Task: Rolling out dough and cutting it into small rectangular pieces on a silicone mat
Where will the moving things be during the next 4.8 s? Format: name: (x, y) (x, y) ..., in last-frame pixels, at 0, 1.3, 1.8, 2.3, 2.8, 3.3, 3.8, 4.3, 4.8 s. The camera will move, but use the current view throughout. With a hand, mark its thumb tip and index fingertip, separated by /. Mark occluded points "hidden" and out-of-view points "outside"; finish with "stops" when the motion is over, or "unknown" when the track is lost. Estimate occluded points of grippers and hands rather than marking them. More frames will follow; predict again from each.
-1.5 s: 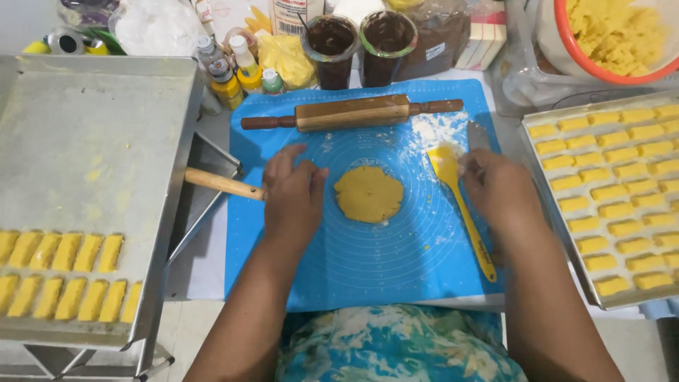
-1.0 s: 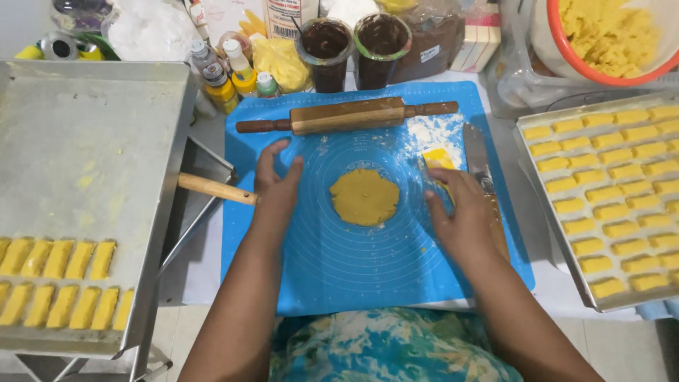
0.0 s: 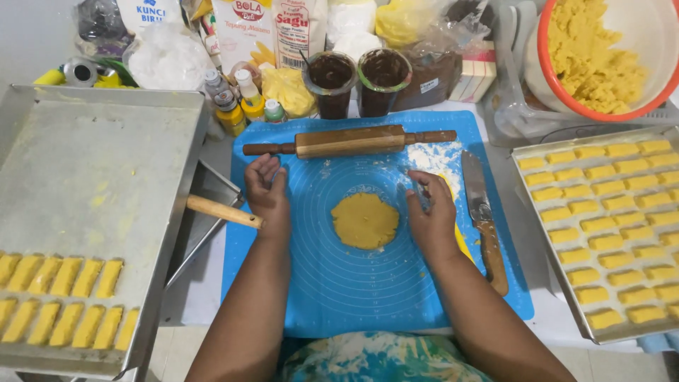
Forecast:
right hand: (411, 193)/(410, 175) (411, 192)/(409, 177) (413, 192)/(409, 177) (412, 193)/(409, 177) (411, 193)/(410, 176) (418, 191)/(428, 164) (418, 192)/(425, 168) stops

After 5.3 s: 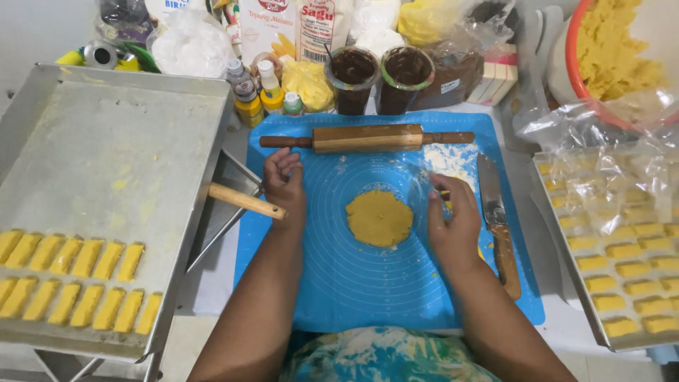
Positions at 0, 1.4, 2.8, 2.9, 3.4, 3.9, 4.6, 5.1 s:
clear plastic sheet: (605, 164) (444, 245) (327, 295) (325, 285) (340, 282) (355, 291) (392, 256) (387, 227)
left hand: (297, 166)/(286, 150) (377, 196)/(358, 167) (313, 331)/(310, 309) (303, 322)/(318, 304) (326, 311)/(338, 284) (334, 299)/(351, 264) (325, 233)/(343, 231) (317, 227)/(307, 184)
right hand: (435, 192)/(432, 175) (504, 199)/(526, 208) outside outside outside (452, 10)/(410, 14) (457, 253)/(499, 188) (462, 235)/(455, 181)

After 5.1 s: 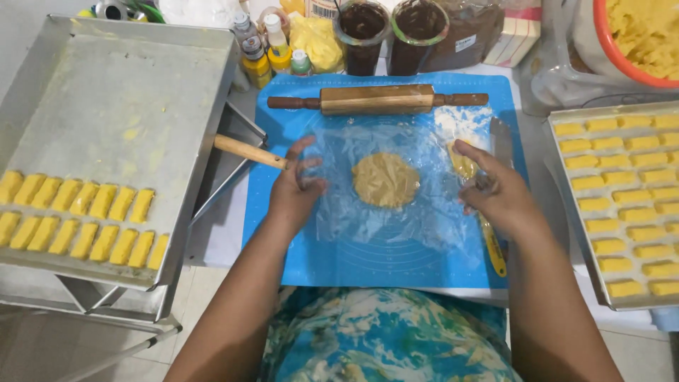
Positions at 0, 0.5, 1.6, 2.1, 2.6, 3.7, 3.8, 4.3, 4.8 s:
clear plastic sheet: (390, 183) (382, 173) (377, 170) stops
yellow silicone spatula: (480, 207) (480, 207) (480, 207) (480, 207) (480, 207) (479, 186) (482, 186) (511, 175) (510, 182)
wooden-handled knife: (502, 149) (502, 149) (502, 149) (502, 149) (502, 149) (506, 179) (507, 180) (506, 177) (513, 182)
left hand: (321, 183)/(312, 140) (316, 183)/(305, 145) (377, 215)/(343, 158) (376, 218)/(335, 158) (373, 219)/(334, 157) (417, 194)/(410, 153) (417, 194)/(409, 154) (418, 194)/(409, 155) (408, 176)/(404, 144)
right hand: (465, 191)/(461, 135) (464, 174)/(460, 139) (345, 161)/(347, 131) (342, 160)/(342, 132) (363, 155)/(363, 128) (492, 241)/(497, 197) (494, 241)/(501, 197) (509, 230)/(520, 186) (443, 137)/(438, 108)

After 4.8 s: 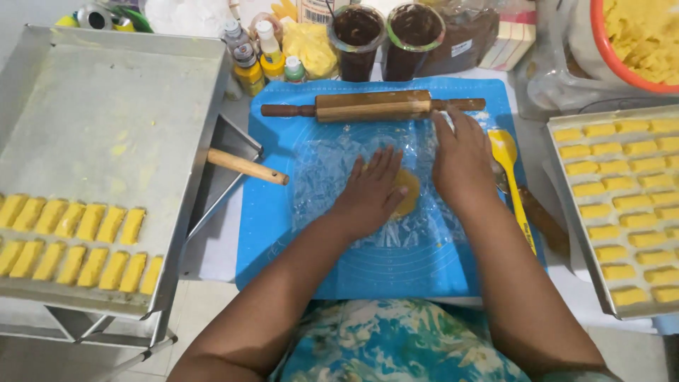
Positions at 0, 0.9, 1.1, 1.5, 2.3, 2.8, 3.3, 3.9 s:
wooden rolling pin: (373, 106) (385, 169) (382, 177) (383, 177) (385, 193) (387, 206) (388, 209) (386, 201)
left hand: (408, 186)/(402, 153) (371, 161)/(365, 134) (367, 140)/(351, 119) (372, 133)/(352, 113) (370, 167)/(359, 144) (372, 198)/(363, 164) (372, 226)/(360, 191) (391, 256)/(391, 242)
right hand: (442, 145)/(436, 116) (401, 190)/(398, 153) (396, 193)/(388, 160) (391, 135)/(392, 127) (392, 168)/(397, 151) (393, 197)/(401, 172) (403, 229)/(407, 195) (362, 206)/(372, 188)

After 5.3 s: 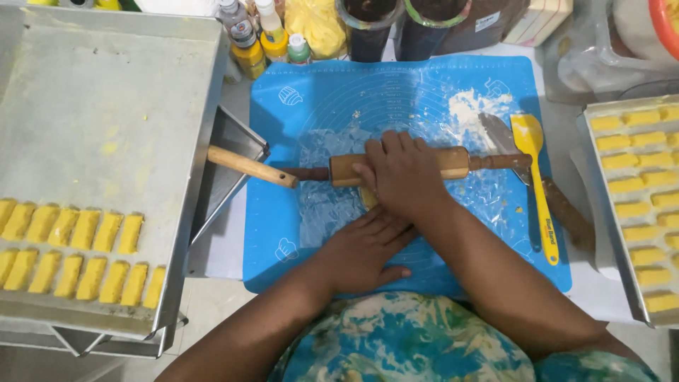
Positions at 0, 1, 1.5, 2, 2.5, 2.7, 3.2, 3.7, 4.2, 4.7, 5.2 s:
wooden rolling pin: (399, 167) (397, 151) (404, 142) (390, 184) (403, 176) (415, 173) (429, 177) (430, 178) (408, 171) (414, 181) (421, 194)
left hand: (413, 273)/(418, 230) (412, 275)/(423, 227) (409, 262)/(417, 220) (390, 218)/(351, 163) (400, 235)/(351, 165) (398, 235)/(350, 164) (398, 235)/(350, 163) (384, 237)/(339, 162) (369, 247)/(318, 177) (362, 243)/(313, 177) (347, 245)/(302, 177)
right hand: (355, 168)/(374, 151) (358, 163)/(379, 138) (375, 108)/(397, 118) (369, 188)/(386, 147) (383, 174)/(403, 133) (394, 170)/(414, 132) (409, 171)/(434, 136) (416, 185)/(425, 136) (375, 185)/(365, 142) (377, 178)/(377, 163) (385, 195)/(383, 178)

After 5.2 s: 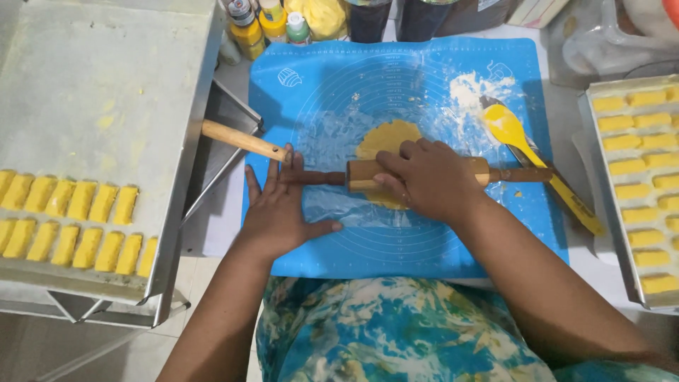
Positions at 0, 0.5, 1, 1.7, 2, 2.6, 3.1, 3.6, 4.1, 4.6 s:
wooden rolling pin: (418, 175) (423, 188) (425, 199) (410, 180) (401, 179) (381, 174) (363, 178) (383, 169) (419, 168) (458, 169)
left hand: (342, 224)/(299, 156) (338, 228)/(293, 159) (337, 228)/(292, 159) (357, 242)/(338, 190) (358, 241)/(335, 188) (359, 243)/(330, 188) (356, 239)/(328, 188) (357, 186)/(344, 148) stops
right hand: (381, 175)/(380, 158) (384, 190)/(385, 170) (386, 222)/(386, 179) (385, 165)/(404, 126) (374, 162)/(397, 123) (356, 155)/(381, 118) (336, 162)/(359, 122) (359, 153)/(385, 112) (402, 149)/(430, 115) (432, 150)/(464, 109)

